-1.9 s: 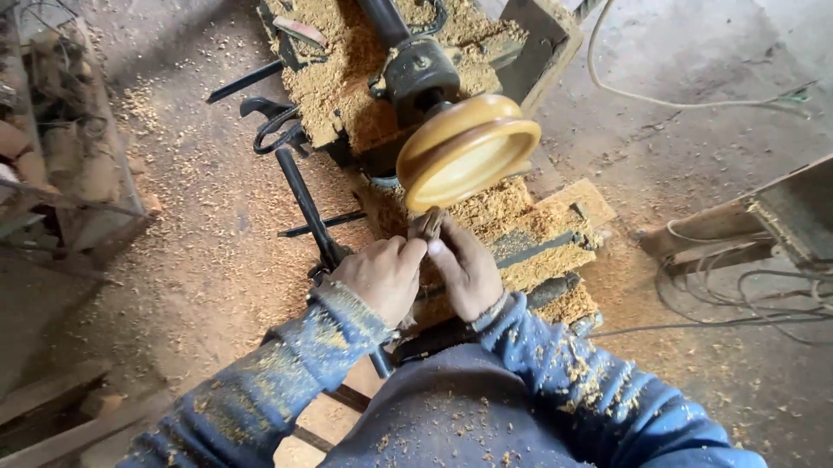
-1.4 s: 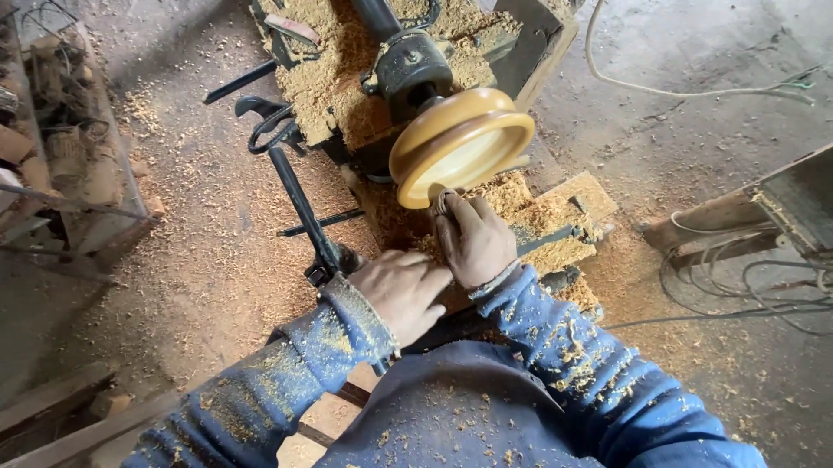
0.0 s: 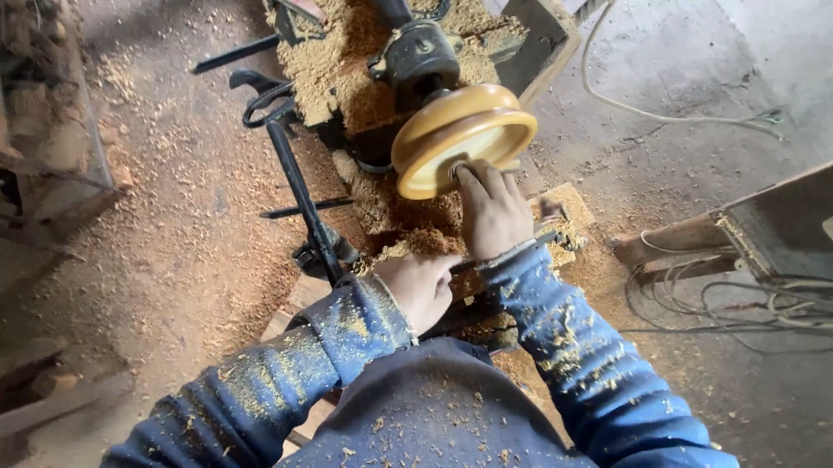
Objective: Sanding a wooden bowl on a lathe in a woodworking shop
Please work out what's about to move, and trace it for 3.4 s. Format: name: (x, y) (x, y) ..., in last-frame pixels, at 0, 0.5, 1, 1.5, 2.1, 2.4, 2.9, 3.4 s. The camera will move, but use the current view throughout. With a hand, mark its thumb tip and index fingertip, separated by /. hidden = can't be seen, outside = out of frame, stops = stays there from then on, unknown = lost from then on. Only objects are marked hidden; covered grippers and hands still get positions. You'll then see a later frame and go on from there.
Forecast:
folded brown sandpaper: (458, 170) hidden hidden hidden hidden hidden (452, 315) outside
left hand: (441, 282)/(457, 261) (437, 281)/(448, 267) (439, 287)/(447, 277) (445, 290)/(456, 274) (447, 289)/(466, 268) (449, 291)/(462, 275) (485, 327)/(460, 277) (306, 461)/(322, 405)
right hand: (463, 188)/(459, 175) (443, 188)/(436, 175) (444, 181)/(444, 180) (439, 171)/(443, 178) (412, 177)/(424, 176) (385, 186)/(400, 184) (463, 373)/(456, 354) outside/(290, 463)

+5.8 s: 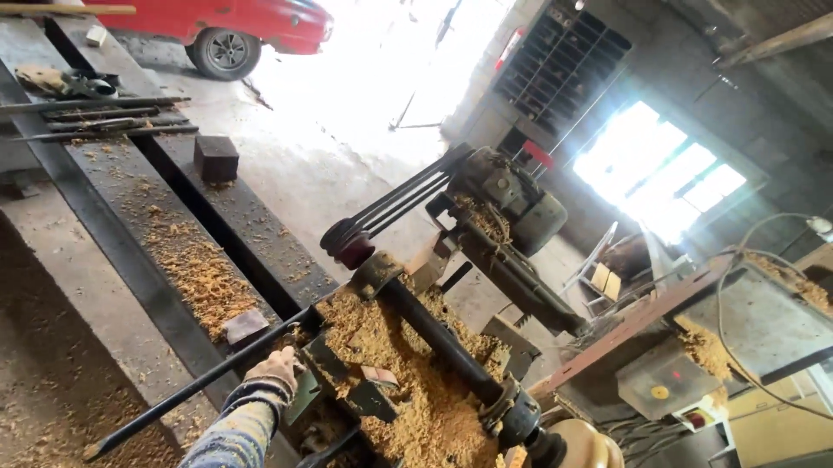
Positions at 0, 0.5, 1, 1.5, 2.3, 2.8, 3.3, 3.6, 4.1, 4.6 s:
left hand: (285, 369)/(289, 360) outside outside outside outside outside outside outside outside outside

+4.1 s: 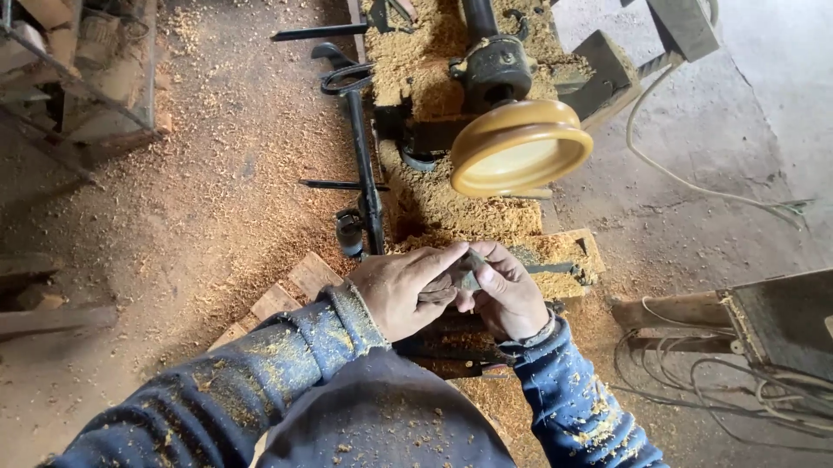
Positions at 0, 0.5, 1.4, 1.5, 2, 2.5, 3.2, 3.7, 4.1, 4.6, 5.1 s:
folded brown sandpaper: (437, 290) (428, 284) (429, 288) (429, 287) (436, 288) (439, 294) (457, 277) (464, 261) (465, 252) (484, 242) (482, 238)
grey sanding pad: (469, 269) (505, 199) (489, 177) (488, 176) (491, 174) (493, 173) (488, 170) (504, 162) (510, 161) (530, 157) (526, 161)
left hand: (448, 288)/(471, 233) (439, 282)/(455, 246) (439, 287)/(447, 264) (441, 285)/(451, 264) (441, 280)/(461, 262) (448, 291)/(460, 269) (451, 290)/(484, 213) (453, 273)/(499, 195) (455, 263)/(502, 191) (471, 252)/(520, 179) (479, 247)/(512, 175)
right hand: (482, 270)/(464, 252) (493, 208)/(510, 192) (483, 185)/(507, 173) (483, 184)/(505, 175) (479, 185)/(505, 171) (478, 178)/(507, 174) (477, 172)/(502, 172) (492, 162)/(519, 158) (501, 162)/(522, 161) (516, 155)/(543, 159) (512, 156)/(540, 157)

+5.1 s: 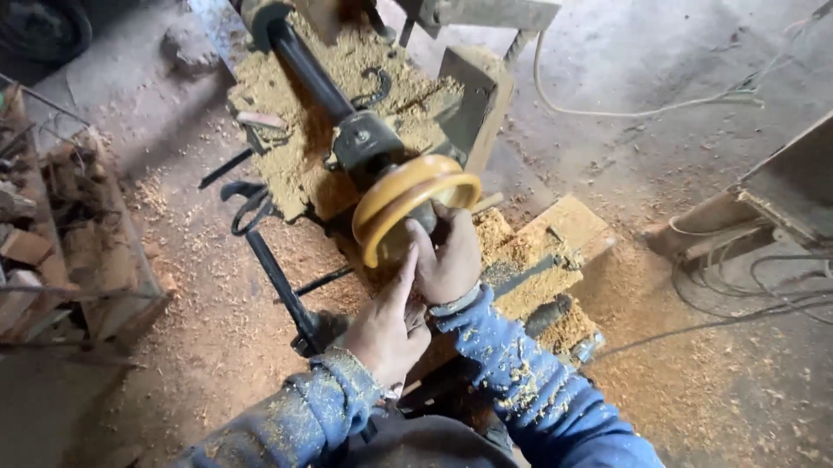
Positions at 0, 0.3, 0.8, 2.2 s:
folded brown sandpaper: (415, 313) (414, 312) (413, 309) (372, 379)
grey sanding pad: (423, 216) (419, 214) (419, 214) (407, 307)
left hand: (418, 322)/(414, 238) (416, 321)/(409, 237) (419, 318)/(409, 234) (399, 387)/(378, 323)
right hand: (407, 220)/(436, 204) (404, 217)/(435, 202) (404, 220)/(432, 204) (400, 317)/(420, 285)

